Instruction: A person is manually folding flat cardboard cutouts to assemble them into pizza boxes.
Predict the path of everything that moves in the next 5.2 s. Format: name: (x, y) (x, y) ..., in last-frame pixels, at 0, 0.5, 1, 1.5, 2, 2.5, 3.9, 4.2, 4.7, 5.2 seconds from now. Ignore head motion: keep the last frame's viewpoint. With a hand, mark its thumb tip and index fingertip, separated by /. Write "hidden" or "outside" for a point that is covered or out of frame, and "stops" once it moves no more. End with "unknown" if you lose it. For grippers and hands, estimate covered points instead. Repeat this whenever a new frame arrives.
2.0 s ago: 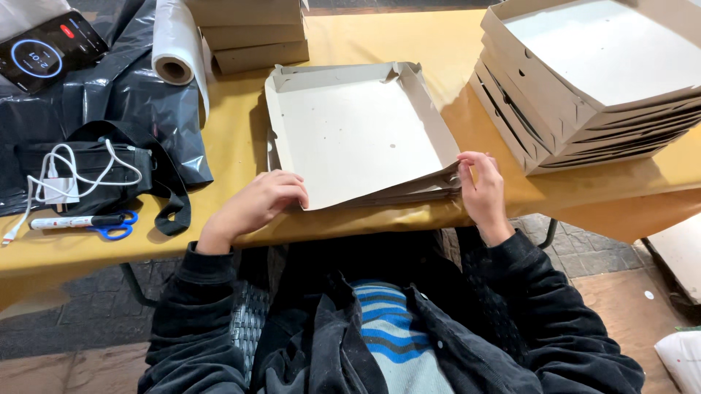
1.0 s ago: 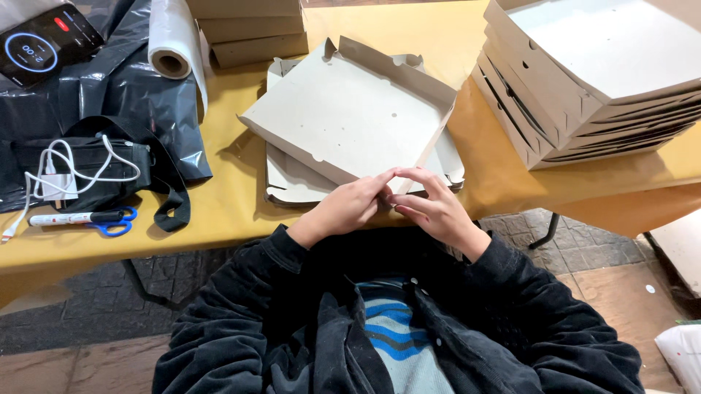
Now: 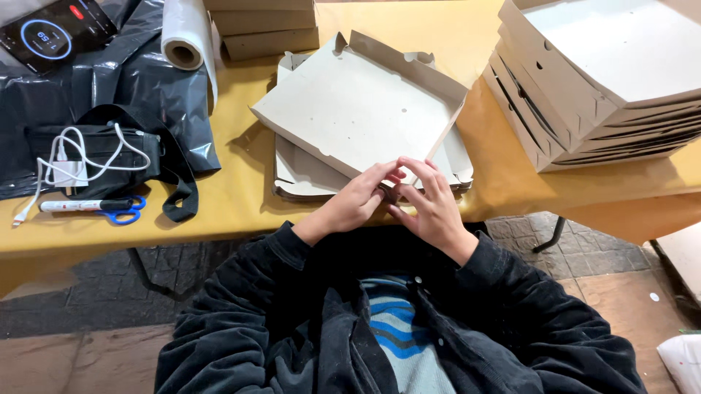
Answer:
cardboard pizza box tray: (359, 112) (367, 116) (386, 127) (394, 123) (384, 131) (376, 114) (377, 110) (378, 114) (397, 122) (398, 117)
left hand: (380, 190)/(404, 159) (364, 169)/(368, 157) (303, 176)/(302, 167) (330, 196)/(330, 195) (370, 217)/(371, 214) (394, 194)/(394, 190) (377, 171)/(373, 169) (384, 177)/(380, 173) (331, 178)/(329, 166) (338, 188)/(341, 181)
right hand: (385, 204)/(396, 189) (402, 203)/(411, 193) (455, 205)/(457, 194) (487, 167)/(503, 131) (477, 164)/(491, 133) (443, 170)/(447, 140) (406, 192)/(395, 181) (391, 197)/(392, 168) (440, 196)/(439, 188) (481, 164)/(477, 151)

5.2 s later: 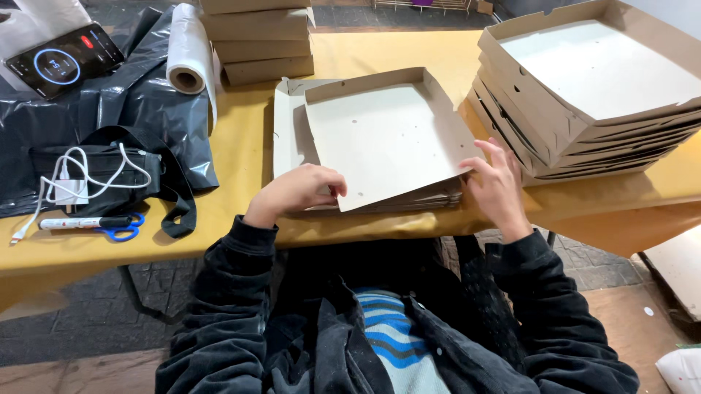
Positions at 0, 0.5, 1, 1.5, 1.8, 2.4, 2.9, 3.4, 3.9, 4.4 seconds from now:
cardboard pizza box tray: (389, 137) (392, 138) (393, 130) (394, 132) (394, 132) (397, 131) (383, 127) (380, 131) (372, 87) (517, 36)
left hand: (333, 204)/(336, 197) (370, 218)/(368, 213) (373, 203)/(379, 193) (378, 210)/(396, 199) (373, 210)/(404, 189) (376, 210)/(393, 199) (379, 205)/(374, 182) (381, 197)/(365, 184) (372, 168)/(344, 158) (510, 134)/(485, 122)
right hand: (468, 180)/(464, 167) (457, 179)/(462, 158) (399, 216)/(396, 196) (388, 213)/(384, 207) (390, 212)/(389, 202) (386, 210)/(387, 197) (408, 197)/(412, 174) (440, 170)/(447, 158) (454, 167)/(463, 148) (453, 174)/(471, 138)

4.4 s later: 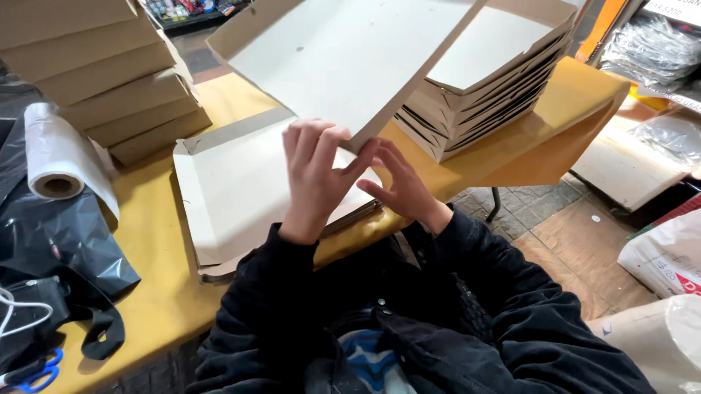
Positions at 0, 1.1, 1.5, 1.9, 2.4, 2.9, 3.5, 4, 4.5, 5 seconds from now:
cardboard pizza box tray: (345, 49) (455, 24) (457, 24) (456, 38) stops
cardboard pizza box tray: (257, 192) (257, 192) (257, 192) (257, 192) (257, 192) (226, 199) (189, 215) (182, 223) stops
left hand: (375, 139)/(346, 137) (464, 86)/(447, 72) (469, 76)/(451, 70) (447, 93)/(454, 57) (355, 191)/(353, 173) (289, 243)/(287, 238) (284, 228)/(284, 228) (282, 231)/(284, 230) (285, 231)/(288, 232) (287, 232)/(291, 232)
right hand: (354, 186)/(358, 146) (437, 116)/(455, 85) (443, 113)/(448, 107) (426, 125)/(430, 116) (377, 172)/(372, 167) (378, 185)/(373, 182) (366, 178)/(365, 176) (377, 167)/(376, 159) (372, 173)/(375, 159) (381, 166)/(380, 155)

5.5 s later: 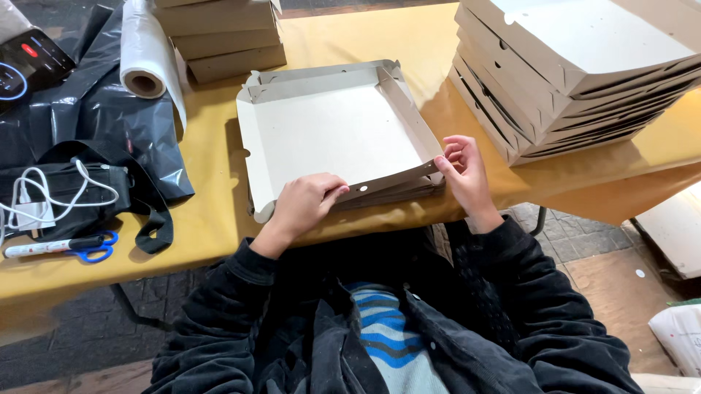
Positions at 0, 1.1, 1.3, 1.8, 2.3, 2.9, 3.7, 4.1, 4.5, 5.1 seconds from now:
left hand: (345, 188)/(347, 188) (349, 194)/(349, 194) (350, 194)/(348, 194) (349, 195)/(347, 194) (268, 228)/(276, 217) (339, 226)/(342, 222) (364, 210)/(370, 189) (363, 211)/(370, 188) (359, 212)/(368, 181) (297, 186)/(306, 166)
right hand: (438, 157)/(448, 140) (433, 161)/(440, 146) (432, 161)/(438, 148) (436, 157)/(441, 148) (438, 160)/(443, 149) (429, 162)/(439, 145) (379, 211)/(373, 201) (374, 206)/(368, 200) (367, 208)/(363, 198) (398, 203)/(397, 194)

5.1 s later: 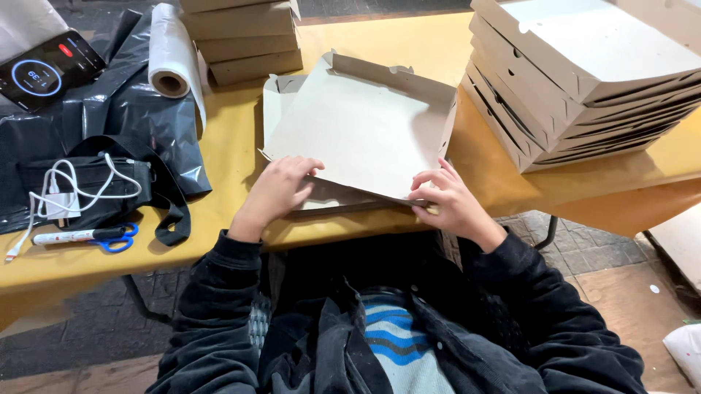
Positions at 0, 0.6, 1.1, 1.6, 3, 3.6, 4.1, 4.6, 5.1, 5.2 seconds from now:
cardboard pizza box tray: (365, 129) (380, 137) (369, 148) (353, 141) (352, 138) (375, 138) (375, 145) (375, 141) stops
left hand: (312, 188)/(322, 169) (299, 188)/(300, 192) (350, 228)/(343, 224) (378, 222)/(375, 217) (338, 200)/(342, 189) (288, 193)/(300, 190) (333, 221)/(338, 227) (365, 219)/(366, 208) (361, 220)/(372, 201) (363, 222)/(375, 200)
right hand: (411, 207)/(410, 198) (455, 205)/(453, 196) (464, 168)/(471, 156) (426, 184)/(432, 164) (390, 218)/(391, 200) (448, 199)/(447, 192) (462, 176)/(467, 160) (400, 213)/(395, 197) (366, 224)/(363, 214) (363, 223)/(362, 212)

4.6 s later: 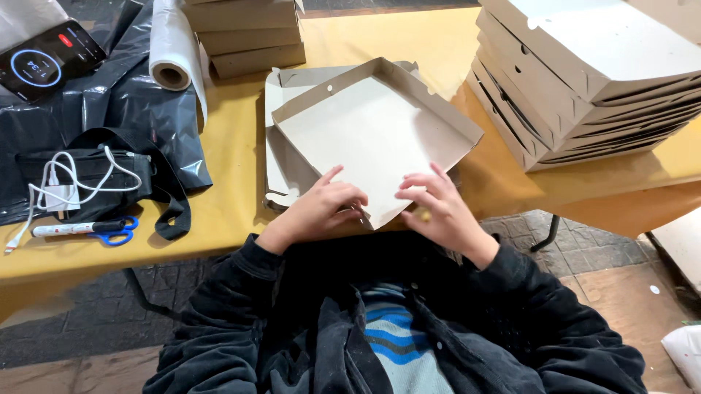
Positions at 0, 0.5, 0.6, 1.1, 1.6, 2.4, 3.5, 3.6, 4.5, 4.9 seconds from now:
cardboard pizza box tray: (376, 138) (378, 134) (377, 134) (379, 133) (389, 129) (449, 27) (668, 12) (672, 12) (653, 19) (648, 36)
left hand: (364, 217)/(366, 205) (360, 217)/(371, 198) (362, 219)/(374, 198) (355, 220)/(369, 197) (371, 214)/(377, 181) (375, 201)/(380, 181) (481, 204)/(492, 188) (492, 206)/(502, 190) (482, 221)/(501, 202) (471, 220)/(487, 199)
right hand: (400, 211)/(395, 195) (365, 222)/(362, 211) (362, 220)/(361, 210) (365, 222)/(364, 208) (371, 215)/(380, 211) (449, 147)/(455, 151) (613, 55)/(626, 58) (619, 54)/(628, 61) (620, 54)/(619, 70) (588, 73)/(607, 65)

